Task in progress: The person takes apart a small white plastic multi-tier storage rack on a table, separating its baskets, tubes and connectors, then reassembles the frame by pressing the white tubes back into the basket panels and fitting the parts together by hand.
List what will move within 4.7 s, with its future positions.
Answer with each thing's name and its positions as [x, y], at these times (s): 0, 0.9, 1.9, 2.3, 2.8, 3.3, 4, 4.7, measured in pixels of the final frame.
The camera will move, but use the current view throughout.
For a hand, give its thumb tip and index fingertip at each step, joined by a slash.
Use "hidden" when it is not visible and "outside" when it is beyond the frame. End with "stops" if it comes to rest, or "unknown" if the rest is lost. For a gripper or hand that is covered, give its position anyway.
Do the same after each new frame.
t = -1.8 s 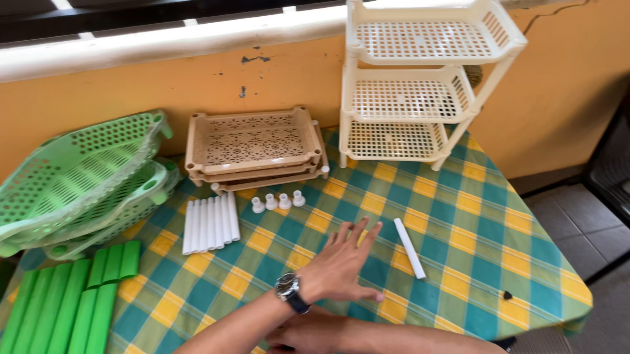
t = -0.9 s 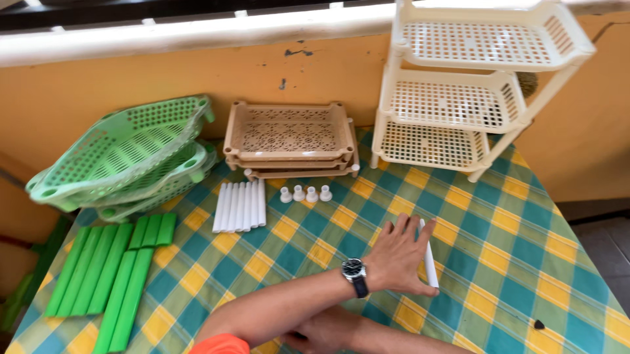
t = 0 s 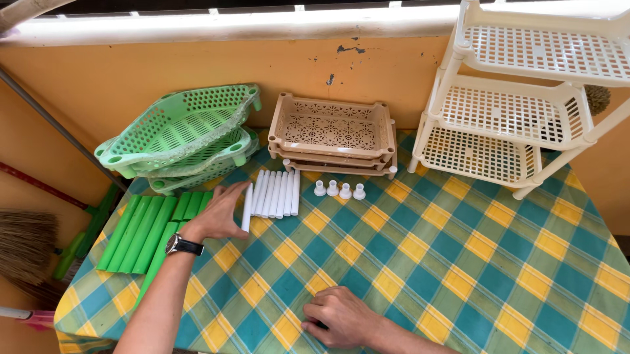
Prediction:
white plastic tube: [247, 207] [251, 189] stops
white three-tier storage rack: [512, 106] [512, 106] [512, 106] [512, 106] [512, 106] [524, 103] [581, 155] [296, 225]
left hand: [255, 239]/[257, 173] [256, 219]/[271, 153] [311, 245]/[317, 203] [399, 131]/[403, 86] [495, 48]/outside [516, 53]/outside [576, 96]/outside [367, 289]/[459, 247]
right hand: [307, 327]/[321, 323] [307, 324]/[319, 318] [348, 257]/[357, 259] [595, 152]/[605, 149] outside outside outside [397, 292]/[406, 276]

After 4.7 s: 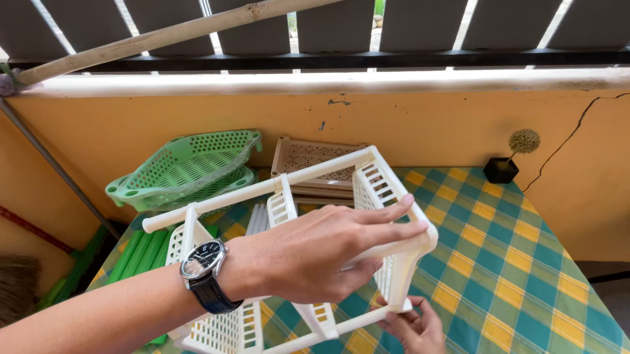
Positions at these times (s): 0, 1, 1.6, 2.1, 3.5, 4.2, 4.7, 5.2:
white three-tier storage rack: [295, 254] [275, 269] [272, 274] [268, 266] [269, 262] [264, 258] [263, 257] [264, 262]
left hand: [368, 263]/[425, 226] [322, 305]/[375, 289] [332, 305]/[377, 290] [346, 308]/[346, 294] [353, 305]/[326, 297] [356, 299]/[319, 297] [357, 307]/[323, 288] [331, 274]/[314, 239]
right hand: [389, 310]/[396, 296] [348, 333]/[363, 329] [400, 319]/[405, 278] [377, 297]/[377, 272] [364, 306]/[376, 291] [356, 307]/[368, 292] [358, 315]/[371, 285] [385, 278]/[389, 237]

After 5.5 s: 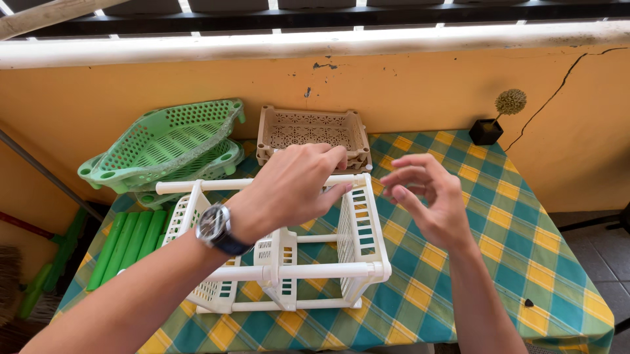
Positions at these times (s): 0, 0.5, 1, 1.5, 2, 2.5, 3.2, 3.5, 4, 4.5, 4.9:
white three-tier storage rack: [276, 246] [282, 245] [284, 235] [283, 234] [281, 236] [280, 236] [280, 238] [280, 238] [280, 236] [303, 231] [293, 233]
left hand: [350, 188]/[334, 171] [367, 182]/[353, 176] [365, 176]/[346, 175] [363, 178]/[342, 175] [363, 185]/[348, 178] [359, 187]/[347, 178] [361, 185]/[347, 178] [360, 185]/[347, 178] [361, 185]/[349, 171] [368, 220]/[351, 201] [327, 274]/[328, 264]
right hand: [393, 189]/[395, 166] [364, 181]/[361, 172] [366, 178]/[365, 172] [364, 179]/[363, 174] [366, 188]/[359, 178] [367, 186]/[358, 180] [366, 184]/[358, 179] [367, 185]/[359, 180] [366, 184]/[359, 177] [404, 269]/[400, 249] [401, 281]/[379, 266]

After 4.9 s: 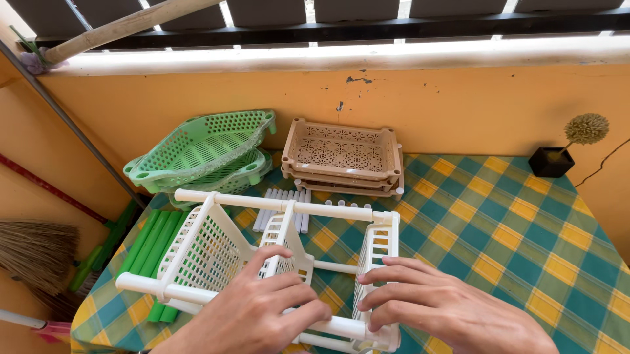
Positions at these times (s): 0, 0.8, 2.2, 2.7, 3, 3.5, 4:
white three-tier storage rack: [282, 269] [272, 288] [297, 300] [297, 303] [298, 302] [298, 299] [285, 304]
left hand: [314, 325]/[316, 313] [294, 319]/[321, 283] [340, 224]/[348, 215] outside/[363, 321] outside outside outside/[371, 339]
right hand: [402, 352]/[378, 326] [410, 337]/[390, 303] [387, 227]/[377, 220] [403, 239]/[397, 212] [404, 298]/[391, 258] outside/[386, 311] outside/[385, 323]

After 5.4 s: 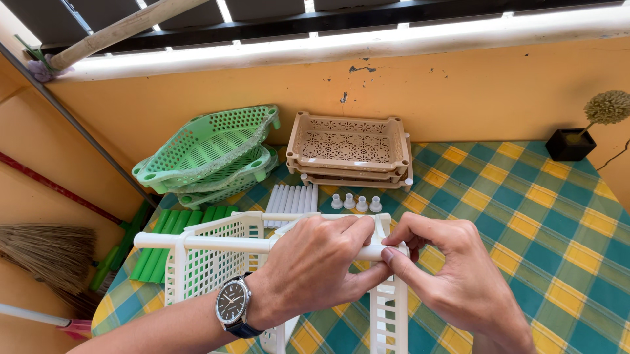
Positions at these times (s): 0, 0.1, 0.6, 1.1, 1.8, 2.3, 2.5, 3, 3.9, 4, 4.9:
left hand: [388, 266]/[357, 245] [388, 268]/[356, 245] [387, 270]/[354, 247] [392, 278]/[357, 254] [392, 283]/[357, 256] [392, 282]/[356, 255] [392, 283]/[356, 256] [391, 284]/[355, 256] [393, 281]/[352, 258] stops
right hand: [385, 254]/[393, 249] [385, 255]/[393, 250] [384, 256]/[391, 252] [386, 264]/[397, 262] [386, 268]/[400, 265] [387, 268]/[403, 266] [386, 269]/[404, 268] [385, 270]/[403, 270] [390, 264]/[391, 259] [393, 265]/[394, 258] [398, 264]/[396, 255]

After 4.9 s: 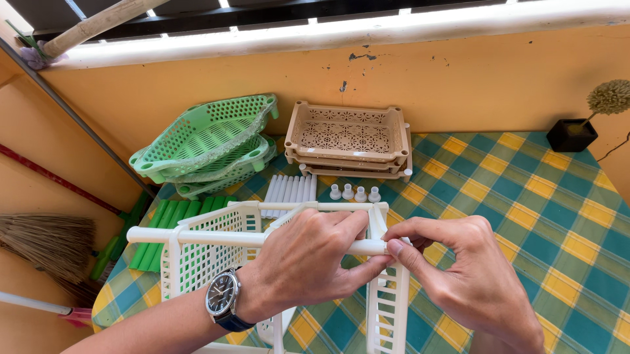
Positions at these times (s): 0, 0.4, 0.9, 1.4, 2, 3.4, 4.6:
white three-tier storage rack: [282, 273] [283, 272] [282, 272] [285, 274] [284, 273] [286, 265] [285, 243]
left hand: [388, 259]/[350, 243] [389, 260]/[347, 243] [390, 260]/[351, 238] [391, 263]/[352, 240] [391, 291]/[371, 242] [297, 347]/[329, 325] [383, 307]/[368, 284]
right hand: [393, 246]/[392, 237] [393, 247]/[388, 238] [398, 247]/[390, 236] [395, 246]/[386, 236] [397, 239]/[388, 226] [390, 200]/[387, 199] [395, 319]/[385, 283]

